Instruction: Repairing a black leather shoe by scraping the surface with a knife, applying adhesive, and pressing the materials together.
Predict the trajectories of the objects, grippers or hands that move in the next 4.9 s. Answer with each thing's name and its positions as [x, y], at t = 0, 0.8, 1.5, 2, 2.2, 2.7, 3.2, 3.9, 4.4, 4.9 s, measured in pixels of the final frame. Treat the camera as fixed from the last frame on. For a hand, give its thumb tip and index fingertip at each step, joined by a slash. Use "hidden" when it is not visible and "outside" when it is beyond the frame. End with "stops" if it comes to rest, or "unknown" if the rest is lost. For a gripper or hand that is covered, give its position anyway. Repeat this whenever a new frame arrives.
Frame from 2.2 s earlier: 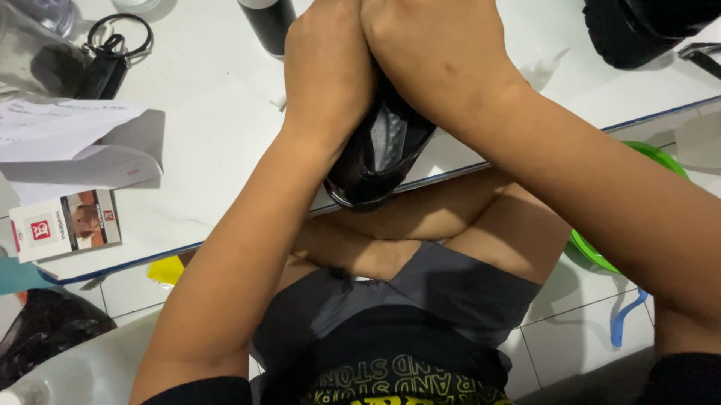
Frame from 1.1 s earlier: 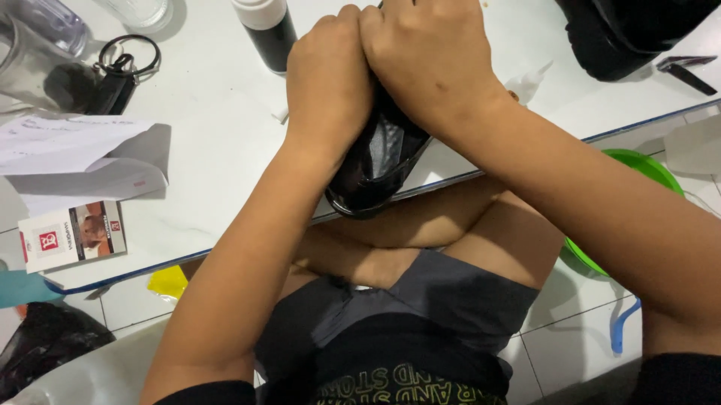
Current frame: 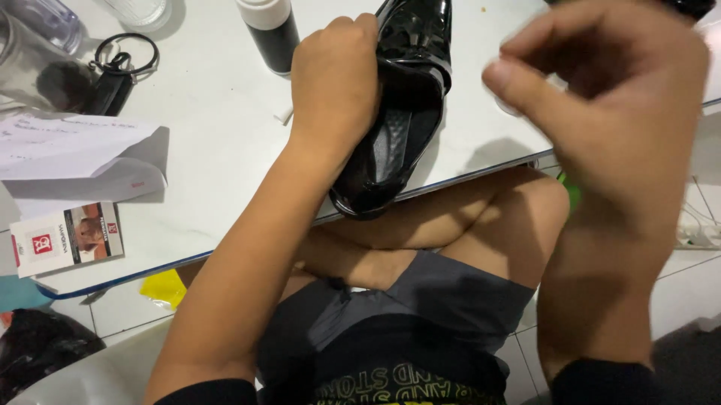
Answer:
black patent tassel loafer: [403, 99] [492, 122] [432, 146] [441, 153] [429, 159] [429, 165] [408, 162] [374, 178] [382, 186] [436, 199]
small white glue bottle: [510, 106] [510, 106] [510, 106] [510, 106] [510, 106] [510, 106] [510, 106] [511, 163] [483, 228] [545, 231]
left hand: [359, 49]/[361, 49] [451, 131]/[452, 150] [410, 161]/[413, 174] [390, 164]/[408, 188] [383, 171]/[402, 183] [387, 167]/[388, 151] [366, 126]/[360, 113] [339, 139]/[340, 130] [369, 140]/[368, 136] [389, 153]/[385, 150]
right hand: [493, 80]/[521, 43] [583, 224]/[509, 176] [527, 189]/[463, 151] [477, 188]/[448, 149] [475, 193]/[436, 159] [500, 212]/[419, 144] [559, 162]/[616, 119] [504, 161]/[513, 139] [470, 231]/[479, 198] [538, 242]/[538, 206]

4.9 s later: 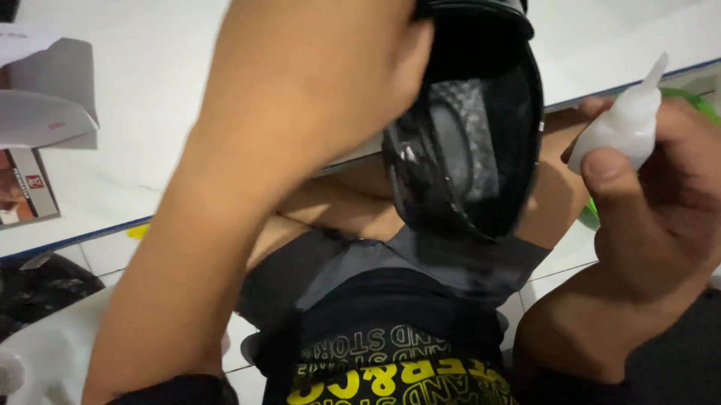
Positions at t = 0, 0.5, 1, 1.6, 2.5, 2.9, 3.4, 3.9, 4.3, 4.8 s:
black patent tassel loafer: [467, 84] [458, 79] [435, 87] [399, 45] outside [287, 270] [335, 234] [352, 211] [368, 204] [364, 201]
small white glue bottle: [620, 129] [712, 140] [612, 119] hidden [450, 369] [381, 246] [432, 249] [463, 245] [471, 243] [471, 242]
left hand: [406, 20]/[401, 17] [412, 23]/outside outside [348, 208]/[225, 152] outside/[299, 354] [232, 315]/[277, 243] [302, 276]/[280, 221] [322, 265]/[327, 257] [323, 270]/[323, 258] [403, 284]/[398, 223]
right hand: [592, 158]/[601, 109] [589, 172]/[610, 111] [560, 173]/[580, 104] [613, 56]/outside [410, 355]/[444, 261] [372, 262]/[379, 220] [414, 248]/[441, 212] [421, 238]/[466, 211] [425, 230]/[472, 205] [431, 240]/[469, 213]

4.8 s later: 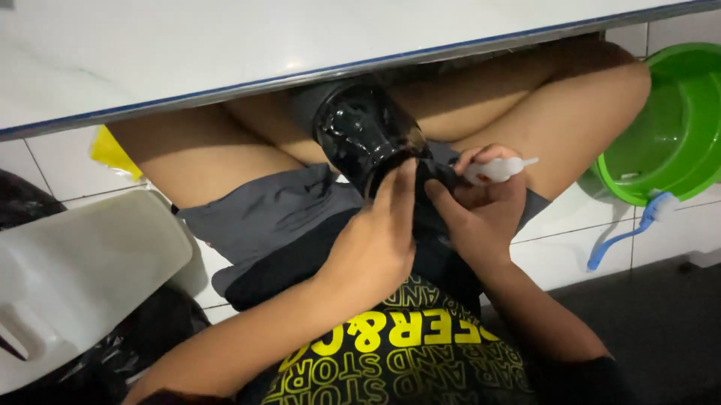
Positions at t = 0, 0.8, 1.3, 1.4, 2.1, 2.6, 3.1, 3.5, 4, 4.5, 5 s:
black patent tassel loafer: [372, 141] [363, 162] [444, 173] [447, 165] [471, 151] [462, 153] [458, 148] [460, 143] [463, 144] [465, 147] [468, 154]
small white glue bottle: [496, 170] [466, 178] [587, 241] [585, 233] [562, 254] [483, 226] [483, 216] [479, 210] [483, 208] [481, 209] [495, 242]
left hand: [406, 231]/[408, 162] [413, 236]/[422, 203] [407, 265]/[412, 250] [407, 255]/[414, 229] [420, 241]/[443, 198] [413, 241]/[424, 221] [415, 229]/[417, 214] [414, 250]/[429, 198] [414, 256]/[438, 194] [418, 264]/[436, 205] [415, 262]/[441, 207]
right hand: [438, 190]/[483, 161] [408, 195]/[447, 166] [481, 221]/[563, 213] [488, 215]/[566, 204] [521, 246]/[537, 223] [504, 237]/[495, 209] [498, 229]/[495, 195] [496, 225]/[490, 190] [487, 221]/[488, 184] [496, 217]/[495, 189] [483, 221]/[498, 216]

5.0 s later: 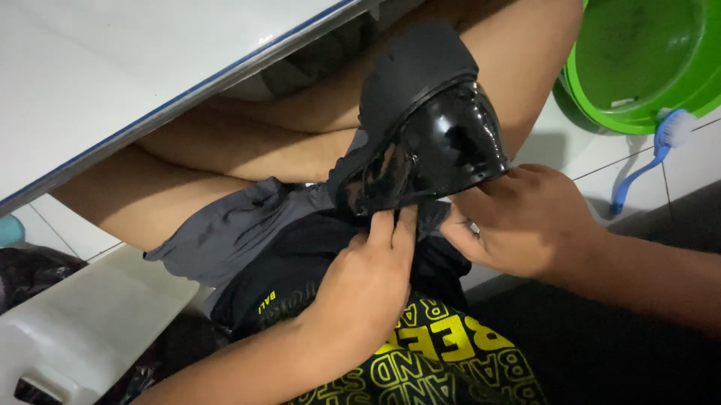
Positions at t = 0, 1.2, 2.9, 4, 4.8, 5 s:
black patent tassel loafer: [419, 135] [421, 137] [406, 137] [403, 138] [404, 143] [406, 144]
left hand: [393, 262]/[406, 199] [393, 253]/[393, 205] [394, 288]/[419, 203] [385, 281]/[385, 241] [386, 281]/[390, 239] [388, 282]/[389, 234]
right hand: [457, 204]/[471, 196] [440, 206]/[459, 198] [626, 334]/[549, 256] [426, 201]/[415, 187] [417, 214]/[414, 204] [412, 217]/[412, 208]

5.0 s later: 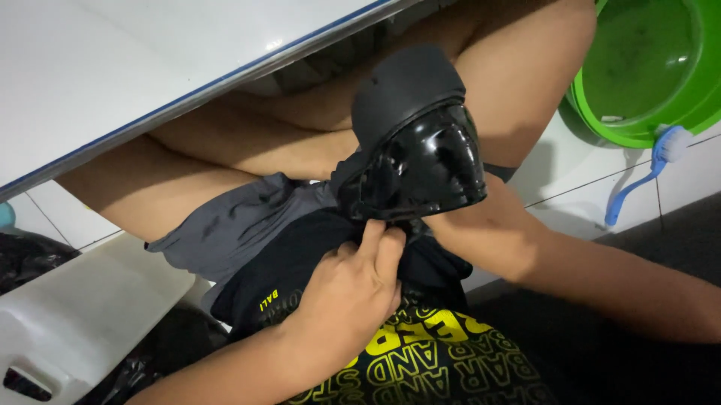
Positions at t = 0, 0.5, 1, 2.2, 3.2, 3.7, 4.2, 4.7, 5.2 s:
black patent tassel loafer: [413, 146] [421, 152] [432, 162] [448, 108] [473, 152] outside outside outside outside
left hand: [390, 279]/[393, 232] [388, 275]/[395, 235] [387, 278]/[398, 239] [365, 244]/[374, 232] [389, 347]/[362, 165] [341, 249]/[312, 67] [286, 170]/outside [230, 68]/outside [193, 2]/outside
right hand: [417, 216]/[416, 208] [438, 217]/[442, 210] [474, 233]/[482, 227] [449, 224]/[424, 183] [513, 255]/[496, 226] [460, 160]/[483, 141] [452, 26]/outside outside outside

